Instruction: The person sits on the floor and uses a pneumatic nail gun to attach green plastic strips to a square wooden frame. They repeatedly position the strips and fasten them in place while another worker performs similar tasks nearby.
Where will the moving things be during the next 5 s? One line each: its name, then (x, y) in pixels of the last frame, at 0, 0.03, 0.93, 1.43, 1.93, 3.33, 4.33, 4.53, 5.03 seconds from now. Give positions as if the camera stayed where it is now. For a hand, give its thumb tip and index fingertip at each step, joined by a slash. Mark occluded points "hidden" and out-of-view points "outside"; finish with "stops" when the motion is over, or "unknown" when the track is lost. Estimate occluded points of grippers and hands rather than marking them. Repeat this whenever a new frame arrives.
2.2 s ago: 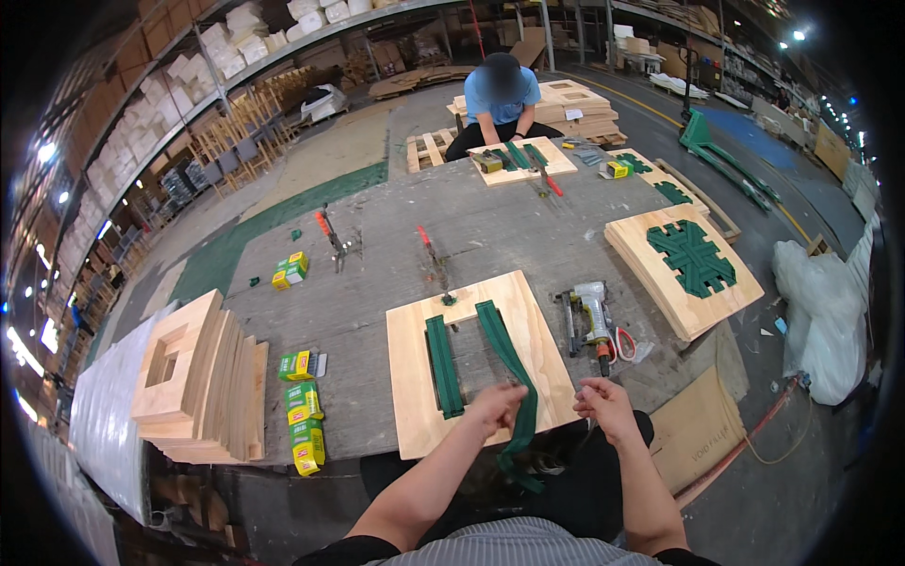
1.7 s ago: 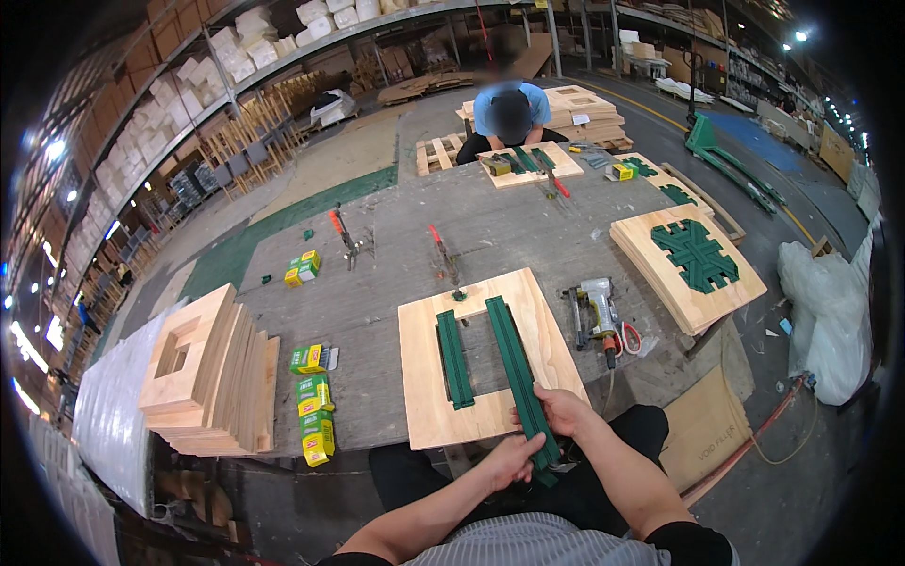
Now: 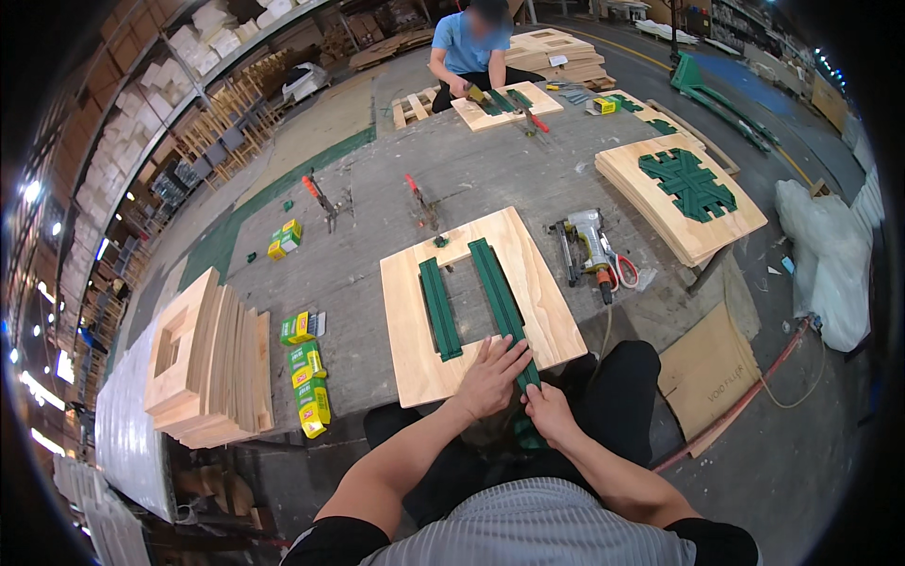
green webbing strip: (499, 300) (499, 298) (499, 294) (497, 292) (501, 297) (501, 295) (513, 291) stops
silver pneumatic nail gun: (590, 248) (590, 248) (590, 248) (590, 248) (590, 248) (592, 242) (556, 348) (554, 350) (546, 355)
left hand: (511, 380)/(530, 348) (510, 380)/(530, 349) (512, 380)/(532, 354) (514, 382)/(535, 358) (524, 428)/(528, 400) (542, 378)/(538, 353) (548, 373)/(542, 357) (547, 373)/(542, 358) (546, 370)/(536, 353)
right hand: (528, 384)/(523, 401) (528, 384)/(523, 401) (531, 391)/(528, 406) (533, 394)/(533, 410) (528, 384)/(532, 395) (584, 244)/(601, 239) (535, 353)/(546, 343) (534, 356)/(545, 342) (527, 358)/(535, 347)

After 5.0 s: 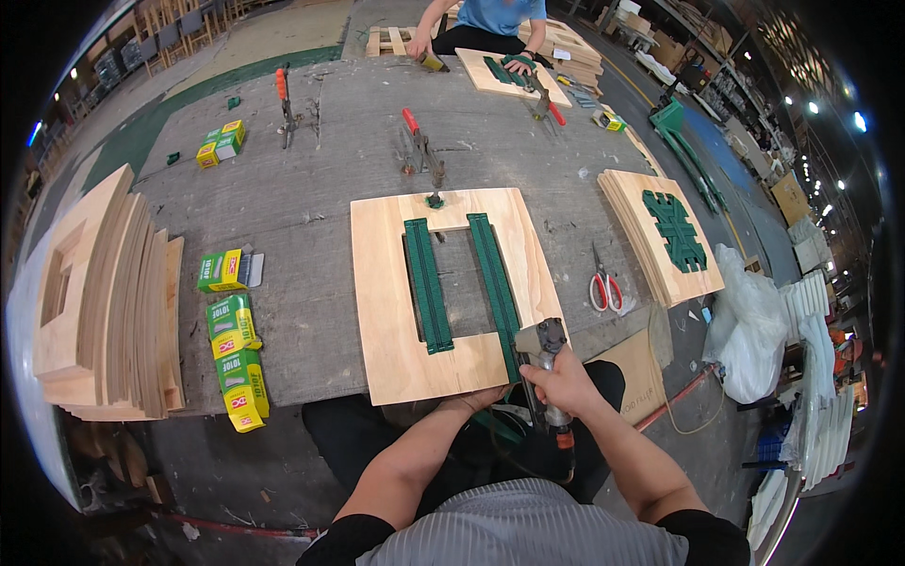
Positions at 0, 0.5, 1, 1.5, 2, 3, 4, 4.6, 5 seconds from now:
green webbing strip: (495, 282) (496, 280) (507, 287) (497, 276) (494, 270) (502, 277) (509, 282) (513, 280) (520, 282)
silver pneumatic nail gun: (547, 371) (551, 377) (597, 390) (560, 370) (544, 370) (578, 356) (573, 268) stops
red and white scissors: (602, 282) (602, 282) (602, 282) (602, 282) (602, 282) (602, 282) (595, 273) (607, 322) (560, 347)
left hand: (512, 374)/(500, 353) (520, 376)/(512, 363) (514, 371)/(521, 375) (504, 298)/(508, 311) (504, 298)/(509, 311) (507, 325)/(494, 333) (507, 361)/(501, 352) (489, 302)/(497, 315) (502, 302)/(506, 320)
right hand: (523, 369)/(528, 357) (527, 370)/(533, 358) (575, 369)/(580, 361) (535, 361)/(540, 347) (521, 365)/(536, 339) (566, 322)/(567, 327) (585, 284)/(600, 270) (592, 330)/(593, 302) (558, 361)/(555, 336)

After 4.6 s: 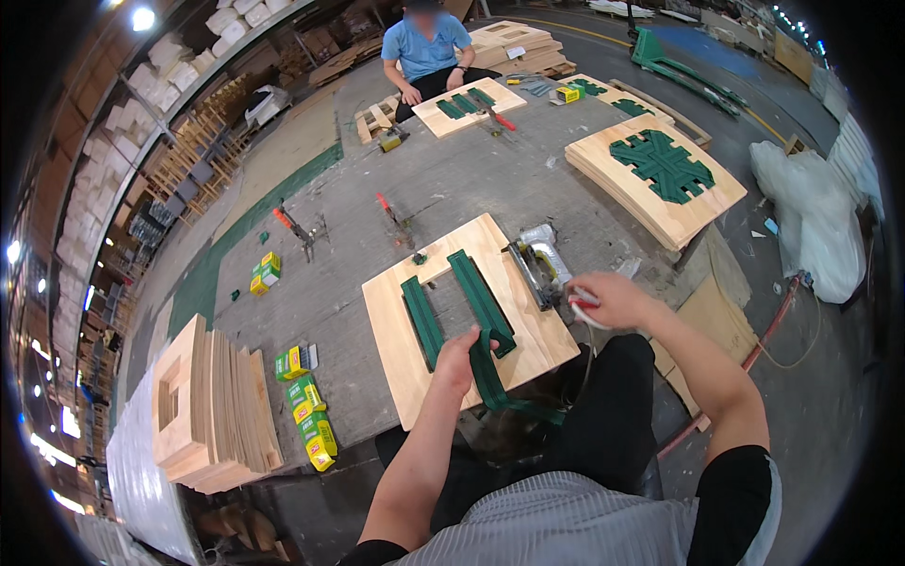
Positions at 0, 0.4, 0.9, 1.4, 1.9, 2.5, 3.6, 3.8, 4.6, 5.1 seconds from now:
green webbing strip: hidden hidden hidden (418, 390) (422, 422) (449, 421) (487, 389) (483, 387) (484, 387) (489, 383)
red and white scissors: (581, 300) (548, 340) (542, 341) (563, 304) (604, 259) stops
left hand: (474, 324)/(489, 332) (477, 321)/(492, 334) (475, 324)/(490, 336) (402, 374)/(416, 375) (414, 423)/(421, 422) (438, 422)/(439, 419) (470, 384)/(475, 377) (471, 383)/(475, 379) (480, 389)/(472, 380) (481, 376)/(475, 371)
right hand: (577, 312)/(571, 284) (561, 352)/(553, 330) (553, 349)/(543, 332) (556, 304)/(559, 285) (565, 324)/(563, 291) (574, 355)/(563, 310) (497, 391)/(499, 388) (494, 381)/(495, 370) (500, 379)/(496, 373) (493, 370)/(491, 363)

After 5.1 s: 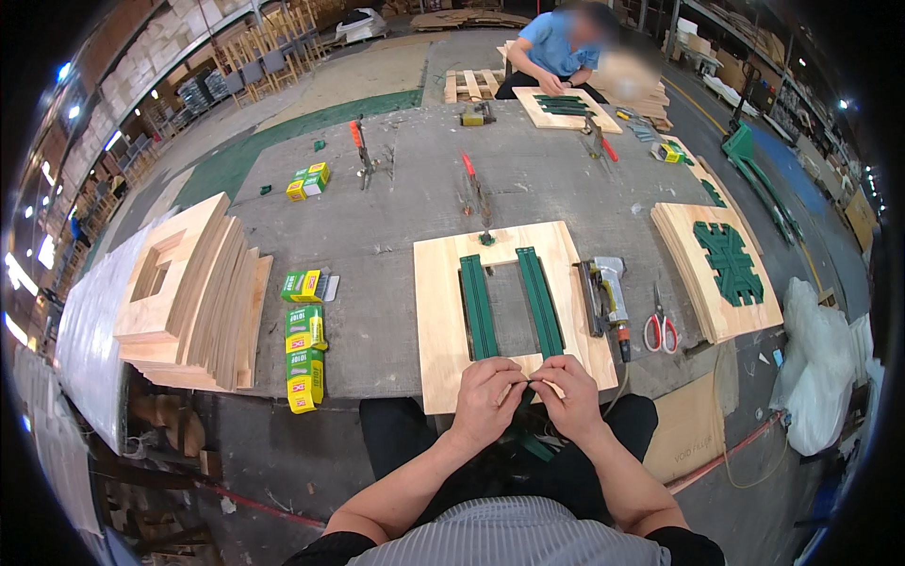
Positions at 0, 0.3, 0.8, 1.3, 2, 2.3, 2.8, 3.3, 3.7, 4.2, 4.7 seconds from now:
green webbing strip: (527, 395) (520, 378) (516, 338) (515, 338) (518, 341) (518, 340) (517, 333) stops
silver pneumatic nail gun: (608, 296) (608, 296) (608, 296) (608, 296) (608, 296) (608, 296) (608, 296) (610, 297) (596, 278) (532, 268) (527, 271)
left hand: (523, 385)/(520, 378) (516, 350)/(511, 336) (506, 337)/(501, 312) (509, 288)/(497, 263) stops
right hand: (535, 384)/(537, 377) (527, 340)/(526, 335) (503, 261)/(505, 260) (498, 259)/(503, 256) (512, 273)/(506, 260) (511, 273)/(505, 259) (553, 252)/(550, 246) (604, 300)/(613, 298) (586, 252)/(592, 251) (513, 256)/(517, 249) (509, 259)/(512, 252)

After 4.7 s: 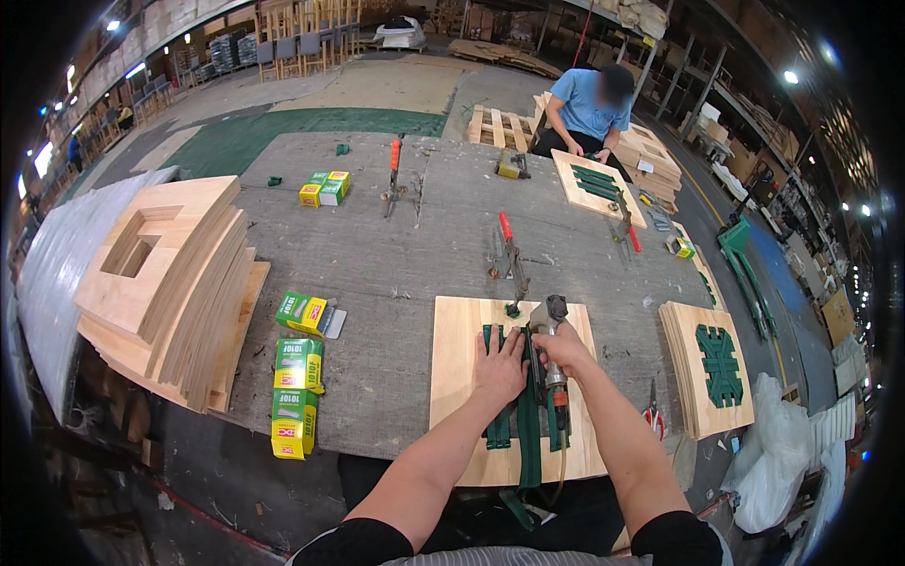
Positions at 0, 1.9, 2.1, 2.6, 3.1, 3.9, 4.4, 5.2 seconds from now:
green webbing strip: (527, 408) (529, 410) (526, 405) (515, 406) (532, 411) (534, 426) (528, 411) (528, 411)
silver pneumatic nail gun: (552, 354) (554, 355) (565, 352) (632, 391) (639, 393) stops
left hand: (527, 361)/(521, 331) (519, 366)/(519, 352) (517, 360)/(518, 347) (509, 362)/(511, 351) (512, 409)/(516, 399) (540, 497)/(543, 503) (506, 516)/(504, 503) (508, 477)/(541, 447)
right hand: (533, 336)/(536, 329) (534, 341)/(537, 336) (547, 332)/(550, 331) (629, 364)/(625, 369) (652, 401)/(653, 397) (546, 438)/(520, 451) (529, 448)/(515, 461) (525, 485)/(513, 498)

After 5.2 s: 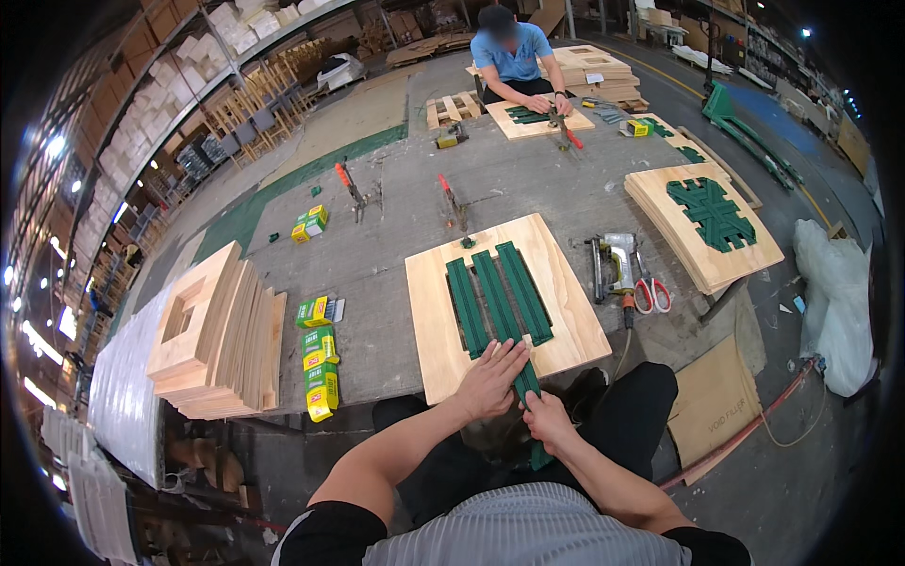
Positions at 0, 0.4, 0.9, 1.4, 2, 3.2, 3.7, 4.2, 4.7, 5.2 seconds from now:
silver pneumatic nail gun: (618, 266) (618, 266) (618, 266) (618, 266) (618, 266) (618, 266) (621, 272) (591, 282) (539, 360) (539, 367)
left hand: (512, 388)/(527, 348) (508, 389)/(529, 355) (509, 389)/(530, 358) (511, 390)/(533, 362) (524, 428)/(542, 402) (536, 397)/(530, 364) (538, 394)/(533, 365) (539, 384)/(536, 362) (533, 380)/(530, 367) (535, 378)/(530, 368)
right hand: (528, 391)/(521, 407) (529, 400)/(523, 415) (531, 406)/(524, 421) (533, 412)/(528, 427) (522, 404)/(523, 416) (563, 397)/(564, 399) (620, 277)/(636, 271) (584, 254)/(599, 261) (531, 363)/(538, 355) (528, 371)/(537, 363)

